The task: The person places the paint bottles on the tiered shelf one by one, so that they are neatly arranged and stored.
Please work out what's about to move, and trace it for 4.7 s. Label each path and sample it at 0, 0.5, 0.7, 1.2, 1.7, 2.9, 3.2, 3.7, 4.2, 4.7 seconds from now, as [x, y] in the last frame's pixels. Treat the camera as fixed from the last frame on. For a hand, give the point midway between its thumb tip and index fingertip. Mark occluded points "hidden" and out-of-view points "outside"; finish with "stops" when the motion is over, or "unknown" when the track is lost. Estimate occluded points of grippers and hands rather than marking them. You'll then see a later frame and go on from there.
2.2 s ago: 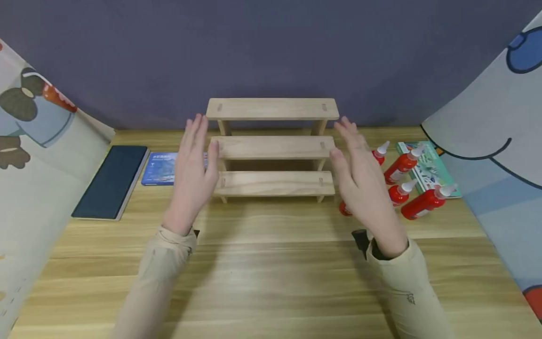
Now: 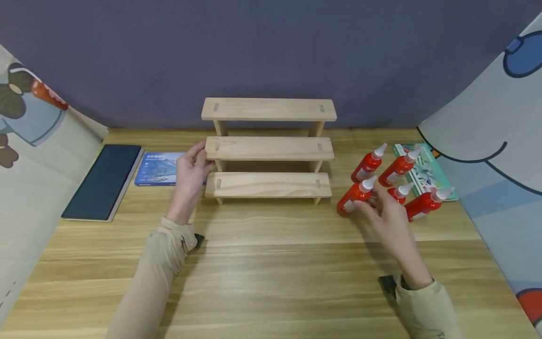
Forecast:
red paint bottle with white nozzle: [354, 198] [352, 167] [347, 154] [333, 137] [328, 133] stops
red paint bottle with white nozzle: [396, 196] [396, 196] [396, 196] [396, 196] [396, 196] [396, 196] [396, 196] [396, 196] [387, 202] [388, 202]
right hand: [361, 195] [357, 164] [352, 149] [340, 130] [335, 124] [386, 143] [404, 158] [402, 185] [392, 198] [394, 198]

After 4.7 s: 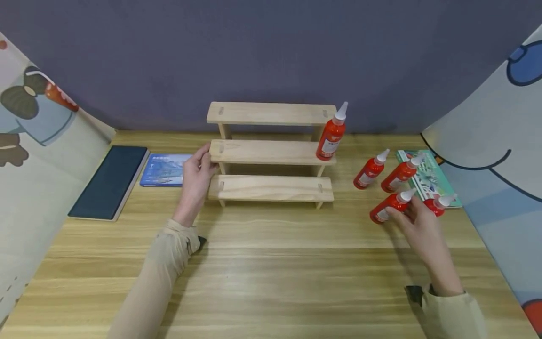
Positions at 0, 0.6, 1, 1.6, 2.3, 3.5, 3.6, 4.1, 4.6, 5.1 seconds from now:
red paint bottle with white nozzle: [390, 207] [390, 207] [390, 208] [388, 206] [380, 197] [341, 174] [338, 172] [318, 162] [299, 151] [284, 140]
right hand: [396, 203] [394, 203] [395, 203] [394, 199] [385, 193] [344, 172] [340, 170] [321, 156] [301, 144] [284, 131]

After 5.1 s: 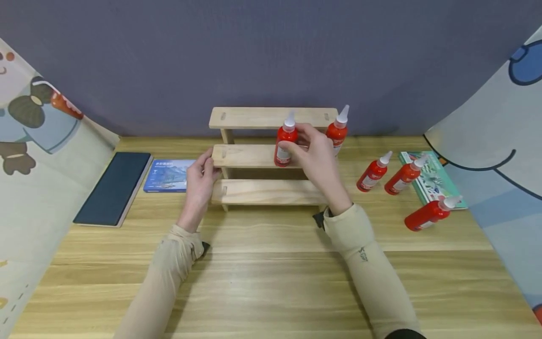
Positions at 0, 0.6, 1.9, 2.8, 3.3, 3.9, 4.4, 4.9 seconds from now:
right hand: [285, 135] [277, 131] [296, 136] [336, 156] [365, 161] [407, 167] [444, 174] [462, 186]

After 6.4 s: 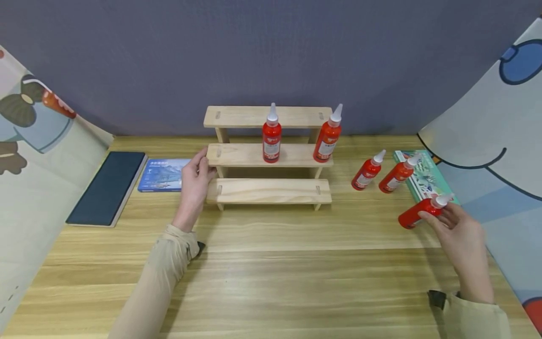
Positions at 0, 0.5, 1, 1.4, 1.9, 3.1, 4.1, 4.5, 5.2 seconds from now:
red paint bottle with white nozzle: [421, 212] [421, 212] [420, 213] [415, 213] [403, 209] [373, 191] [330, 175] [314, 169] [289, 167]
right hand: [434, 208] [434, 209] [433, 209] [429, 209] [417, 204] [386, 185] [339, 168] [322, 161] [295, 157]

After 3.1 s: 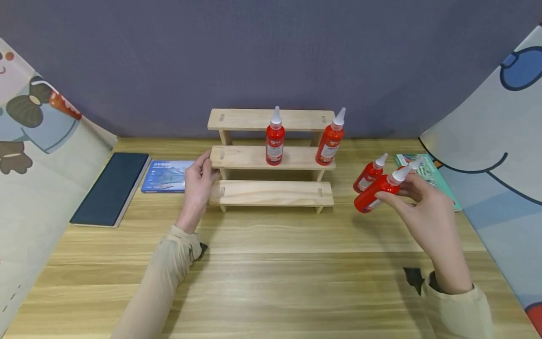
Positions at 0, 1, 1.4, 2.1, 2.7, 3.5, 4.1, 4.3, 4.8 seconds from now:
red paint bottle with white nozzle: [378, 192] [335, 177] [320, 172] [295, 170] [280, 171] [256, 171] [246, 167] [242, 163] [232, 153]
right hand: [388, 187] [342, 170] [325, 164] [298, 160] [279, 162] [253, 162] [242, 159] [238, 154] [227, 144]

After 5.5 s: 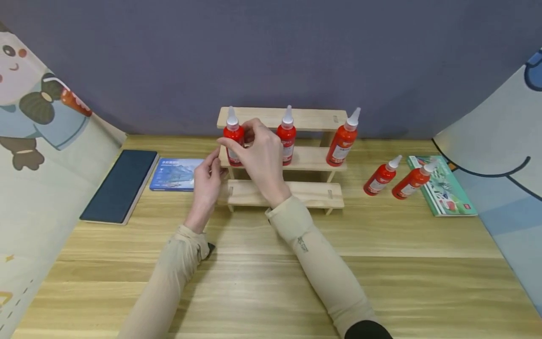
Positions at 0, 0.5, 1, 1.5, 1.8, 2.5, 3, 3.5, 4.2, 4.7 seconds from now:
right hand: [230, 134] [228, 133] [227, 132] [233, 130] [237, 133] [253, 145] [273, 151] [308, 152] [349, 148] [382, 145]

